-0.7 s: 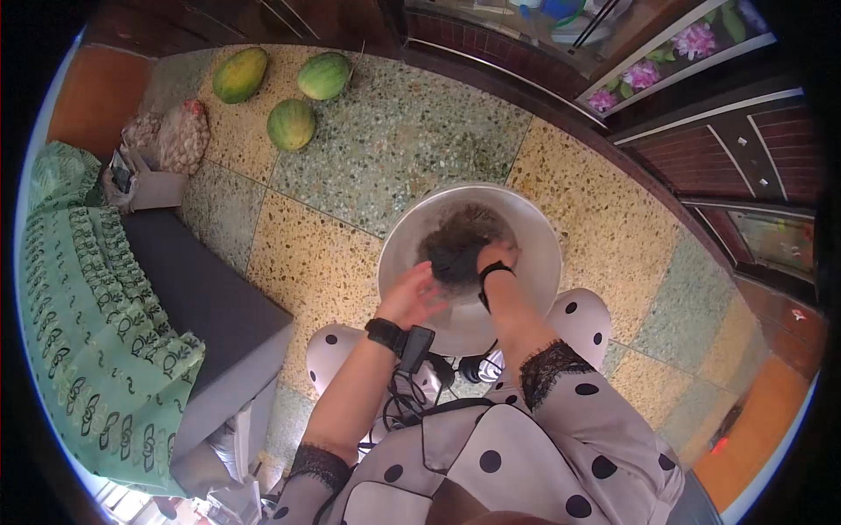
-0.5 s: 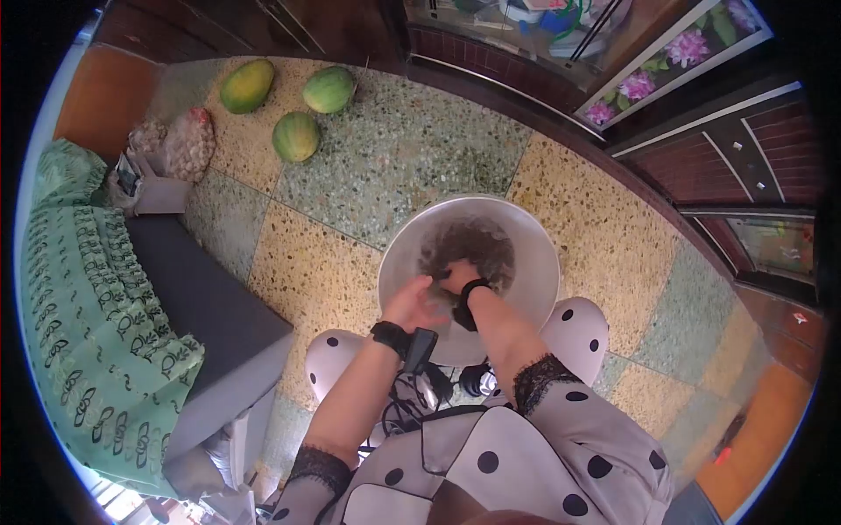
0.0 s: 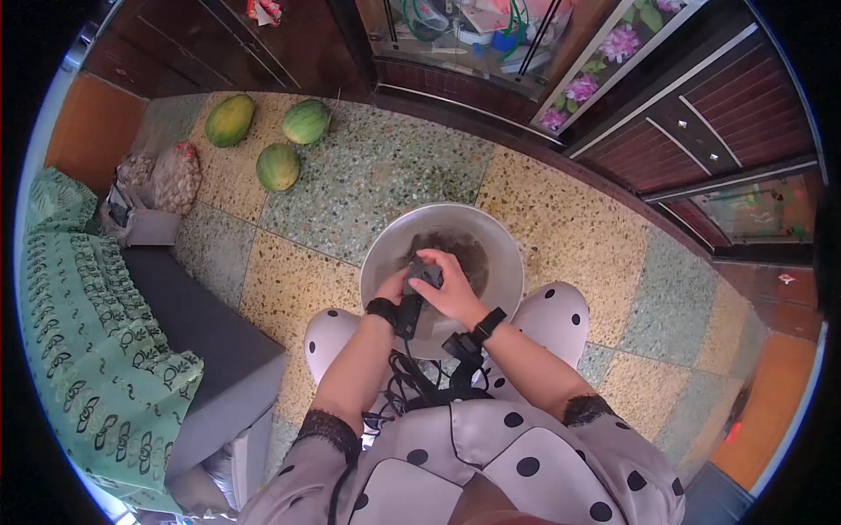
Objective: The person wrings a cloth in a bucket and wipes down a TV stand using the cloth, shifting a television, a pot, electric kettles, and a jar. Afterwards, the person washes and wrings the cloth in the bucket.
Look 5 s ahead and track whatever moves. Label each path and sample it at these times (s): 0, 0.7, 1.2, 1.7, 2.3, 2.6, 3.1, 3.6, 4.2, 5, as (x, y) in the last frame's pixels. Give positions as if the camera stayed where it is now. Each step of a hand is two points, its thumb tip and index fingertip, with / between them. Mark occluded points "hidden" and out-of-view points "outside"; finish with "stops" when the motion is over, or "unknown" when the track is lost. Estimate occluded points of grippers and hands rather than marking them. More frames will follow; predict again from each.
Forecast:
dark gray cloth: (424, 273) (430, 292) (439, 274) (437, 296) (435, 283) (429, 278) (426, 288) (433, 303) (439, 310) (505, 266)
left hand: (409, 262)/(423, 265) (409, 278)/(419, 278) (408, 286)/(404, 291) (406, 268)/(414, 270) (419, 281)/(431, 283) (409, 259)/(433, 266) (416, 267)/(426, 271) (425, 281)/(423, 284) (431, 288)/(428, 288) (366, 255)/(356, 238)
right hand: (417, 279)/(423, 256) (437, 253)/(448, 260) (460, 284)/(458, 278) (441, 293)/(429, 292) (443, 264)/(437, 256) (431, 281)/(432, 257) (428, 275)/(435, 267) (434, 279)/(427, 287) (438, 284)/(430, 293) (503, 261)/(533, 226)

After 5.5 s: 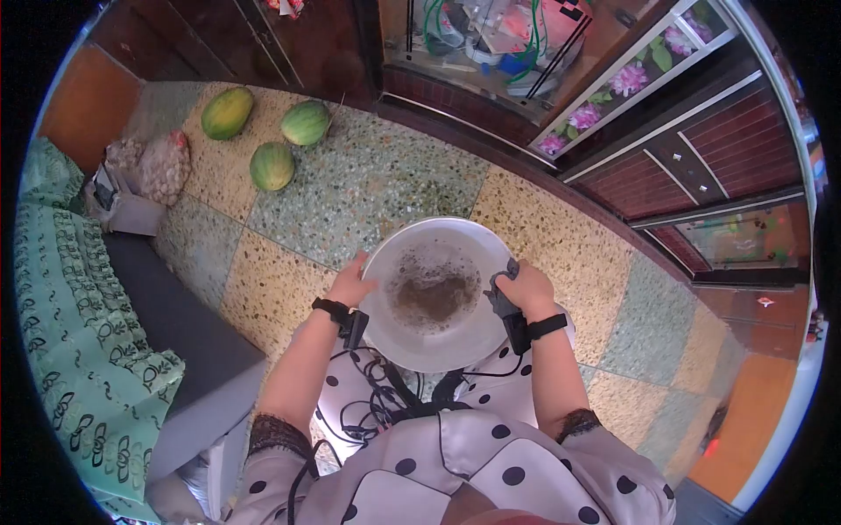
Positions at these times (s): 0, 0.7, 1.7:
dark gray cloth: (502, 290) (423, 231) (532, 140)
white plastic bucket: (436, 294) (372, 261) (268, 251)
left hand: (375, 283)/(365, 256) (303, 274)/(304, 259) (235, 288)/(222, 284)
right hand: (502, 279)/(518, 274) (411, 212)/(430, 210) (526, 133)/(532, 145)

